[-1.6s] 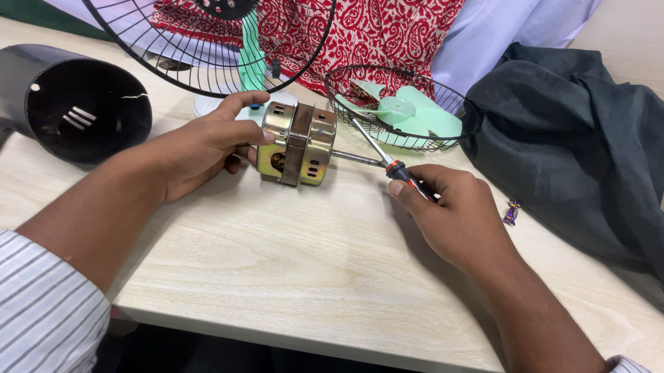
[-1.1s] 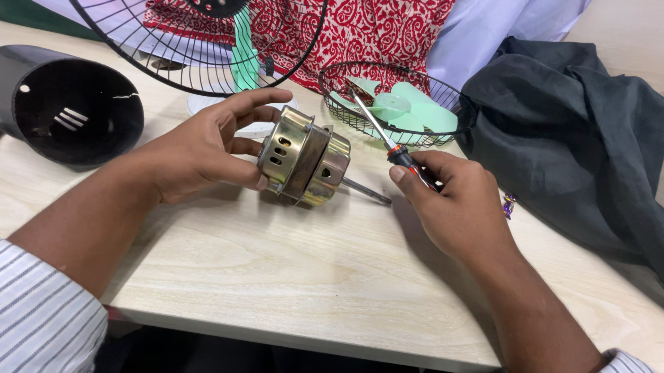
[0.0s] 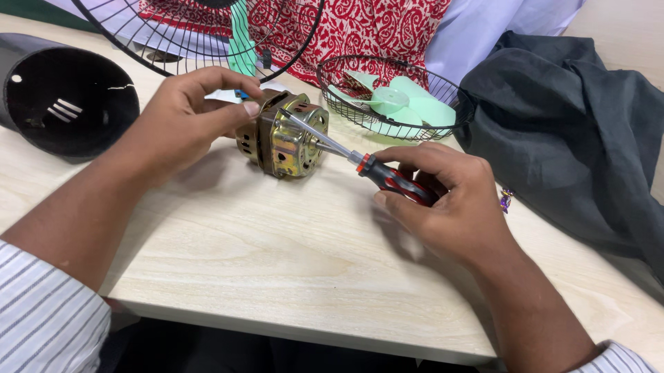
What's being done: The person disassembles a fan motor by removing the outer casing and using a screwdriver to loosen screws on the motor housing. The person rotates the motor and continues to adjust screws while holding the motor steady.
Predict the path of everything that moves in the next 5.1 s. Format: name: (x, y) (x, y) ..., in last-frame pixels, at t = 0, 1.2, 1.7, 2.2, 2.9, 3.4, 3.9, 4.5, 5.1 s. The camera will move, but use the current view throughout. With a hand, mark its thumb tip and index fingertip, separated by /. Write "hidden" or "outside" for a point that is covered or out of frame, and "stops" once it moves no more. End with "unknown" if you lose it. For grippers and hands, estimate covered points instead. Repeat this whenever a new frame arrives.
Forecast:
red and black screwdriver: (365, 165) (375, 164) (373, 159) (377, 152) (373, 155) (375, 155) (375, 153) (373, 156) (376, 159)
left hand: (257, 117)/(262, 97) (255, 123)/(259, 116) stops
right hand: (381, 202)/(381, 158) (383, 185)/(403, 156) (399, 183)/(404, 143) (404, 170)/(419, 146) (394, 176)/(408, 150) (390, 182)/(405, 145) (391, 177)/(405, 141) (385, 174)/(405, 150) (387, 174)/(401, 155)

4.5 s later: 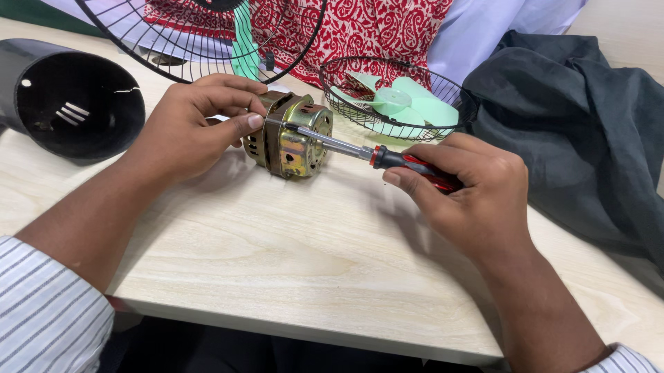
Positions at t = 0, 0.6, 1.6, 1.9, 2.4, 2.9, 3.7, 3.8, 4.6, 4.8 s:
left hand: (259, 124)/(266, 118) (262, 126)/(268, 119) (261, 126)/(264, 119) (260, 125)/(262, 122) (274, 130)/(264, 126) (269, 126)/(255, 106) (261, 118)/(253, 95) (261, 118)/(253, 95) (262, 121)/(254, 101) (263, 122)/(255, 103)
right hand: (390, 175)/(410, 150) (392, 175)/(406, 156) (415, 176)/(414, 150) (410, 177)/(419, 143) (403, 187)/(412, 152) (399, 191)/(407, 154) (405, 176)/(405, 150) stops

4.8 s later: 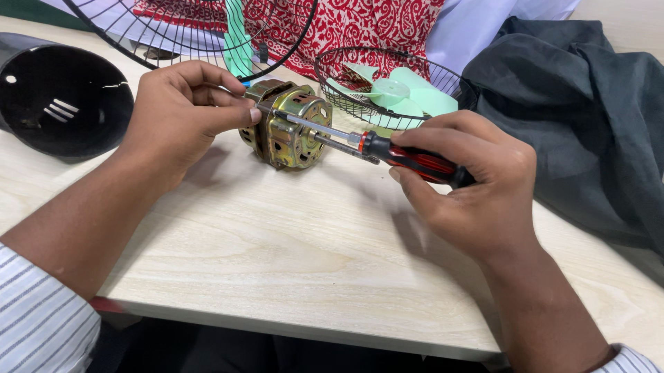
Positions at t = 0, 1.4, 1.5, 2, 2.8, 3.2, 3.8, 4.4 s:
left hand: (254, 114)/(244, 94) (249, 110)/(232, 101) (249, 110)/(232, 101) (249, 110)/(231, 103) (250, 114)/(243, 96) (249, 116)/(248, 102) (254, 117)/(253, 105) (253, 117)/(255, 108)
right hand: (399, 167)/(401, 137) (384, 174)/(395, 138) (382, 178)/(390, 136) (384, 176)/(389, 139) (380, 181)/(392, 138) (387, 167)/(401, 134) stops

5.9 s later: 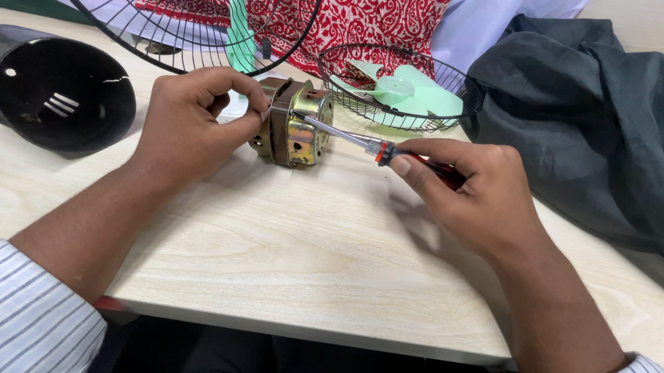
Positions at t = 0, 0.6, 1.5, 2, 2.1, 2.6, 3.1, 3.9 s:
brass-colored metal fan motor: (290, 122) (289, 124) (287, 124) (289, 133) (287, 130) (295, 134) (300, 139) (302, 135)
red and black screwdriver: (385, 153) (387, 149) (394, 142) (405, 125) (407, 123) (453, 124) (406, 184) (397, 185)
left hand: (255, 116)/(259, 109) (256, 117)/(259, 107) (297, 154)/(286, 79) (292, 159)/(283, 84) (291, 148)/(281, 81) (318, 142)/(249, 70) (332, 164)/(268, 96) (322, 159)/(267, 74)
right hand: (401, 171)/(406, 150) (400, 182)/(403, 136) (402, 179)/(408, 135) (410, 155)/(425, 128) (414, 153)/(425, 131) (468, 173)/(487, 138) (444, 223)/(450, 196) (428, 221)/(432, 194)

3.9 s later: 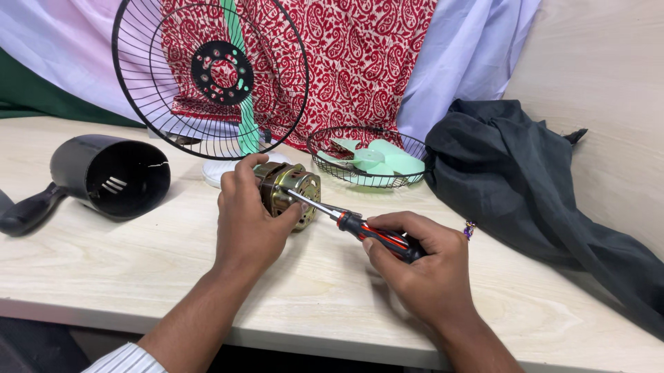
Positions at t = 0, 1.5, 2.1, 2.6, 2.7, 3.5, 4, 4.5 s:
left hand: (301, 209)/(262, 157) (301, 208)/(268, 162) (301, 209)/(269, 165) stops
right hand: (369, 243)/(370, 225) (363, 246)/(371, 217) (369, 239)/(371, 220) (368, 240)/(377, 206) (365, 241)/(380, 198) (372, 244)/(370, 199) (370, 249)/(369, 201) (363, 246)/(369, 214)

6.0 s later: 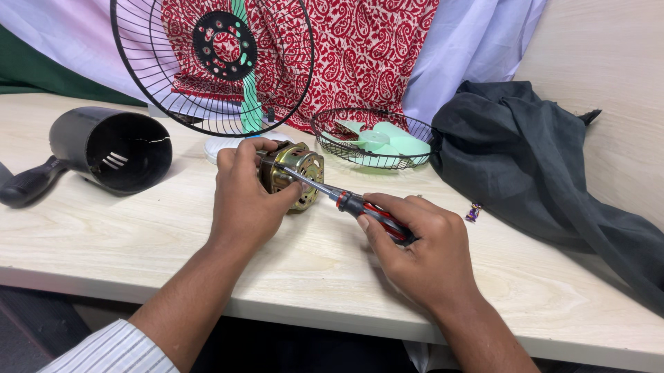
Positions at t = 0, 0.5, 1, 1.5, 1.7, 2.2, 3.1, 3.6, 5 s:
red and black screwdriver: (344, 200) (344, 198) (346, 195) (349, 195) (349, 195) stops
right hand: (365, 222)/(369, 199) (365, 221)/(369, 197) (367, 216)/(374, 195) (369, 216)/(374, 196) (370, 215)/(375, 195) (372, 212)/(380, 192) stops

